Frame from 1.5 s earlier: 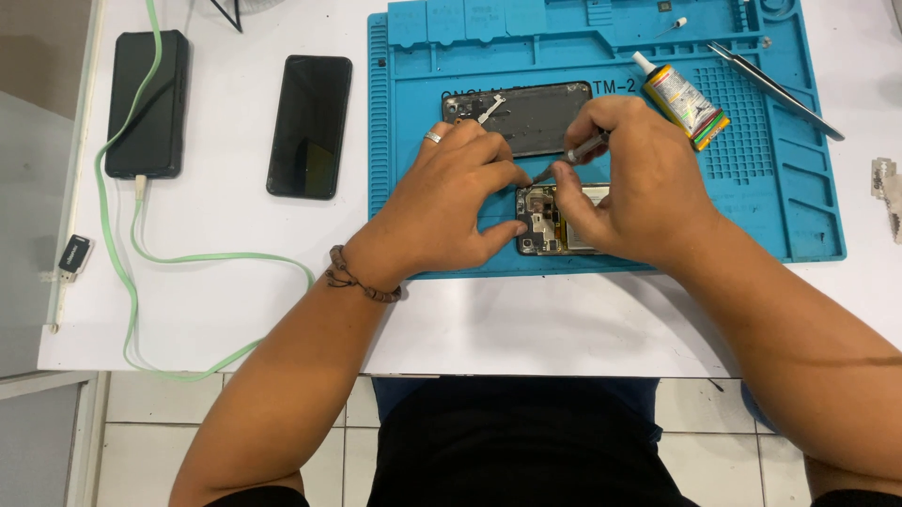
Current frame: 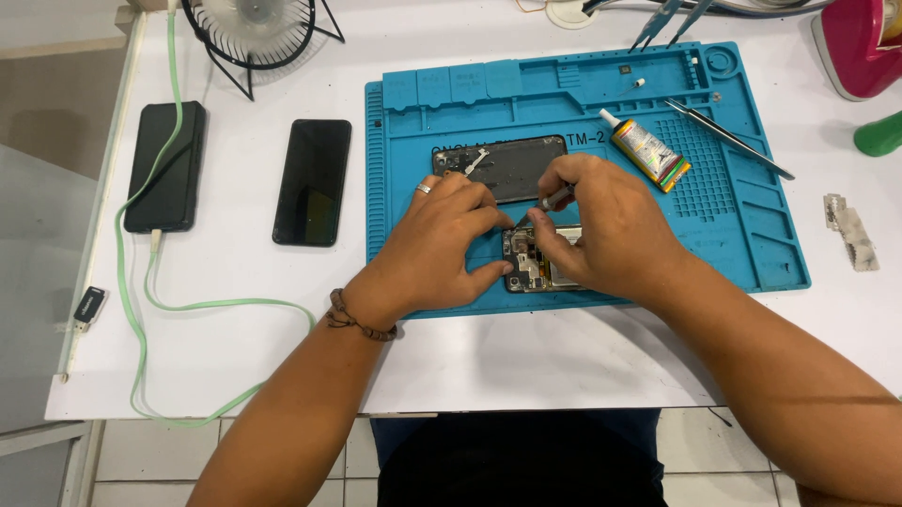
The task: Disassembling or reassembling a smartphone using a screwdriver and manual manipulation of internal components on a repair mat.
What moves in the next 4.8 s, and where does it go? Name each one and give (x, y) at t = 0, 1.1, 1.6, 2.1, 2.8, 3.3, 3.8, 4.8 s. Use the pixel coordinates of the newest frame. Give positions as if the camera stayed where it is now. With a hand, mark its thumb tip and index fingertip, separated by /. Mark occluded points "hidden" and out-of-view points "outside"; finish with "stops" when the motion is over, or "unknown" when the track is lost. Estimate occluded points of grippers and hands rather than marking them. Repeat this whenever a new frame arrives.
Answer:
left hand: (505, 268)/(505, 229) (483, 198)/(484, 192) (505, 269)/(500, 233) stops
right hand: (541, 207)/(546, 181) (541, 200)/(553, 171) (533, 223)/(519, 189) (533, 220)/(526, 187) (524, 212)/(545, 177) (522, 220)/(535, 185) (519, 222)/(527, 188) (525, 214)/(542, 183)

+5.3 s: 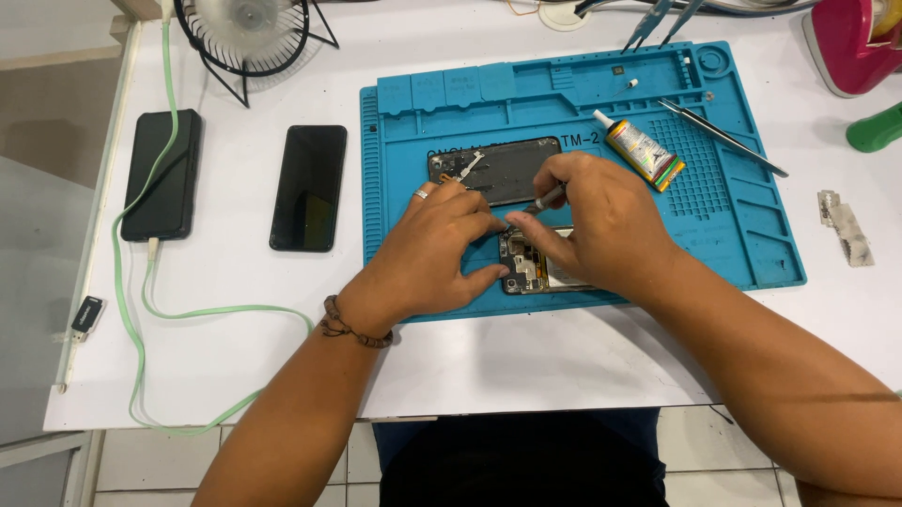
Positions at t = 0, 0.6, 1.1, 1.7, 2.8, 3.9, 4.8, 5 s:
slim metal screwdriver: (543, 201) (540, 205) (572, 187) (572, 201) (557, 215) (561, 215) (604, 151) (608, 149)
small black plastic phone bracket: (512, 282) (512, 282) (512, 282) (512, 282) (512, 282) (489, 279) (478, 250) (453, 197)
left hand: (502, 271)/(499, 232) (500, 256)/(499, 233) (471, 197)/(470, 197) (511, 269)/(510, 225) (517, 295)/(523, 235) (516, 302)/(524, 236) (482, 265)/(470, 252) (460, 203)/(453, 198)
right hand: (524, 209)/(541, 181) (536, 212)/(543, 184) (563, 186)/(593, 158) (559, 203)/(574, 172) (547, 218)/(555, 186) (550, 219)/(581, 194) (594, 139)/(628, 124) (599, 137)/(635, 122)

